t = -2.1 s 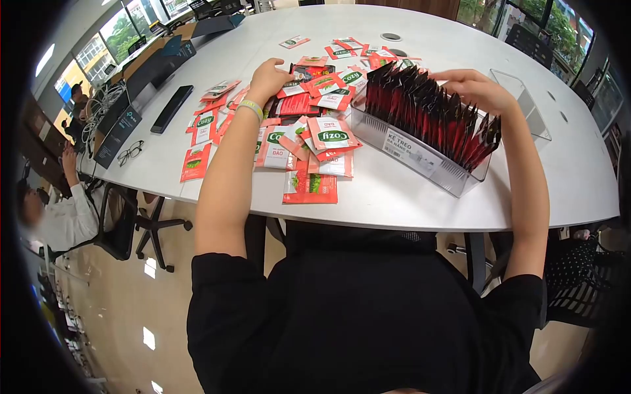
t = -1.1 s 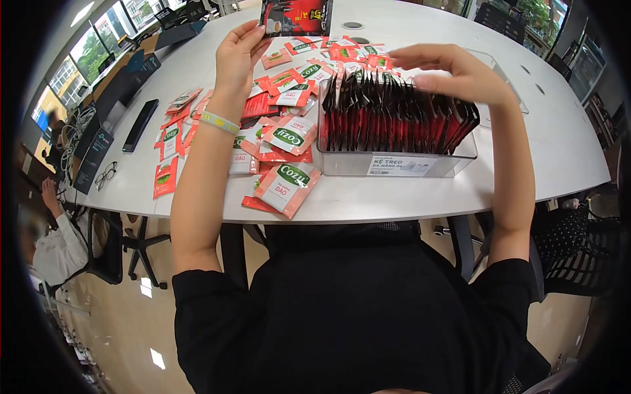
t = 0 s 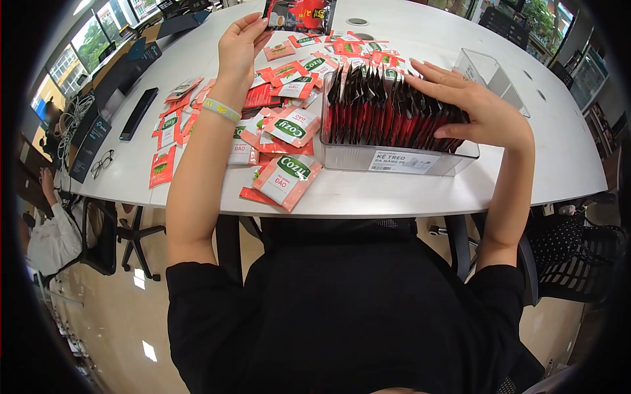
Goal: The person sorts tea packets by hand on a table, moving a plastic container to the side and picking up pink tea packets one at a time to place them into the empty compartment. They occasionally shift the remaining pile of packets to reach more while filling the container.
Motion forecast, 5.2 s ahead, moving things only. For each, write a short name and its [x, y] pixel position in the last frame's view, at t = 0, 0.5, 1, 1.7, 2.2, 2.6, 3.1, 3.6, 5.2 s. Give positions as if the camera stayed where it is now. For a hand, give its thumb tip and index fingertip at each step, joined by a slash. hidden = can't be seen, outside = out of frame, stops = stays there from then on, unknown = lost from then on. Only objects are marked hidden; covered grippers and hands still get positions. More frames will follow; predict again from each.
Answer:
right hand: [440, 131]/[409, 77] [463, 94]/[430, 49] [446, 104]/[431, 67] [448, 119]/[435, 86] [391, 125]/[377, 59] [408, 133]/[390, 64] [409, 131]/[392, 62] [404, 136]/[391, 55] [431, 134]/[416, 48]

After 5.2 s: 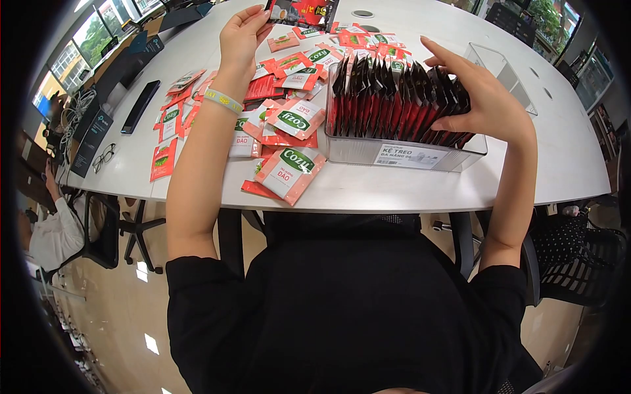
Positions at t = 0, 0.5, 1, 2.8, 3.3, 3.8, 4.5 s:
black and red coffee sachet: hidden [301, 11] hidden [303, 12] [303, 13] [304, 15] outside
right hand: [438, 128]/[424, 40] [449, 129]/[426, 42] [450, 136]/[433, 40] [467, 129]/[440, 61] [467, 128]/[441, 63] [395, 130]/[382, 74] [412, 89]/[425, 50]

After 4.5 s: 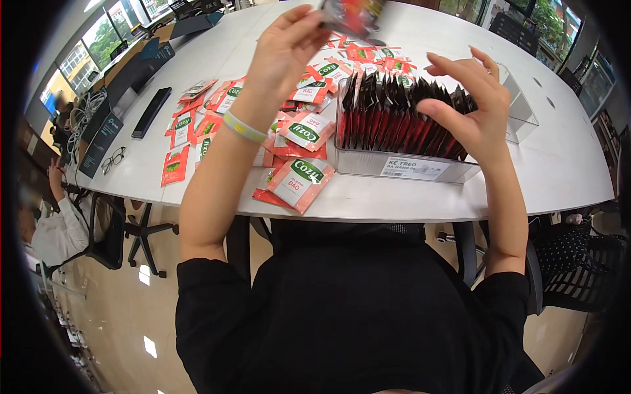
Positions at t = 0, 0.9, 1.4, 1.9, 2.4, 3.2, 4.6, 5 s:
black and red coffee sachet: [352, 16] [384, 128] [368, 129] [371, 125] [373, 127] hidden hidden hidden
black and red coffee sachet: [274, 99] [274, 99] [277, 105] [278, 102] [319, 17] [387, 128] [380, 126] [378, 126]
left hand: [300, 18]/[301, 12] [280, 91]/[261, 82] [287, 100]/[272, 79] [285, 116]/[274, 91] [300, 28]/[325, 12] [320, 41]/[349, 36] [268, 47]/[272, 45] [259, 25]/[250, 39]
right hand: [418, 105]/[430, 67] [405, 125]/[403, 101] [388, 133]/[396, 102] [385, 132]/[395, 93] [413, 102]/[418, 76] [395, 135]/[384, 97] [388, 123]/[402, 97] [394, 122]/[405, 100]

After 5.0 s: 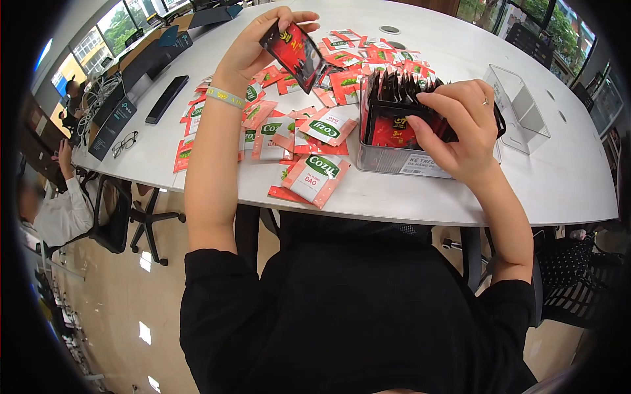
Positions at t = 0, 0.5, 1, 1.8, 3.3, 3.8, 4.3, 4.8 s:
black and red coffee sachet: [294, 55] [366, 114] [388, 103] [398, 130] stops
black and red coffee sachet: hidden hidden hidden [327, 76] [327, 76] [325, 60] [323, 50] [323, 42]
left hand: [284, 18]/[275, 32] [384, 66]/[342, 90] [406, 61]/[417, 53] [406, 90]/[403, 72] [354, 49]/[402, 63] [347, 58]/[324, 61] [332, 79]/[307, 81] [300, 22]/[298, 33]
right hand: [414, 122]/[426, 101] [431, 110]/[444, 78] [403, 130]/[404, 73] [416, 134]/[427, 122] [433, 126]/[429, 97] [431, 130]/[427, 97] [426, 131]/[426, 98] [437, 121]/[425, 97]

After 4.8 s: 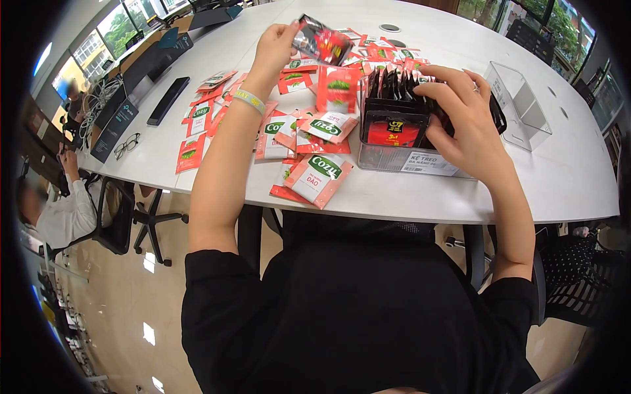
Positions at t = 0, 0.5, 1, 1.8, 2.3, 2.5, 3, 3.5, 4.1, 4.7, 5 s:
black and red coffee sachet: [322, 41] [440, 45] [467, 77] [394, 130] stops
left hand: [299, 22]/[298, 33] [389, 44]/[400, 34] [393, 90]/[397, 72] [393, 98]/[396, 75] [359, 53]/[356, 44] [340, 69]/[333, 57] [346, 88]/[334, 74] [235, 69]/[210, 71] [273, 96]/[249, 66] [259, 95]/[234, 73] [278, 70]/[245, 55]
right hand: [438, 118]/[425, 95] [452, 96]/[463, 62] [499, 78]/[506, 43] [413, 143]/[399, 125] [414, 140]/[402, 122] [417, 134]/[410, 121] stops

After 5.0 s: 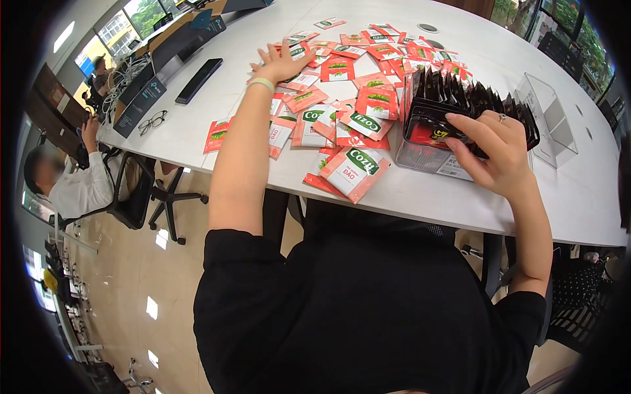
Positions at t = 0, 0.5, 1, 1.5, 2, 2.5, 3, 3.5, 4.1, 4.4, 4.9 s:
clear plastic container of black sachets: [466, 133] [466, 133] [466, 133] [466, 133] [466, 133] [466, 133] [466, 133] [466, 133] [466, 138] [464, 139] [472, 171]
black and red coffee sachet: [437, 131] [436, 131] [437, 131] [438, 131] [437, 131] [437, 132] [438, 132] [437, 133] [437, 133] [437, 133] [436, 144]
pile of pink tea packets: [333, 91] [340, 85] [338, 83] [337, 83] [335, 83] [336, 80] [334, 79] [331, 79] [340, 72] [345, 70] [349, 70]
left hand: [316, 59]/[282, 42] [394, 81]/[383, 57] [363, 65]/[336, 49] [331, 59]/[323, 47] [342, 55]/[320, 35] [364, 85]/[354, 54] [365, 92]/[351, 57] [354, 89]/[340, 54] [403, 101]/[395, 71] [395, 85]/[393, 71] [410, 93]/[411, 79]

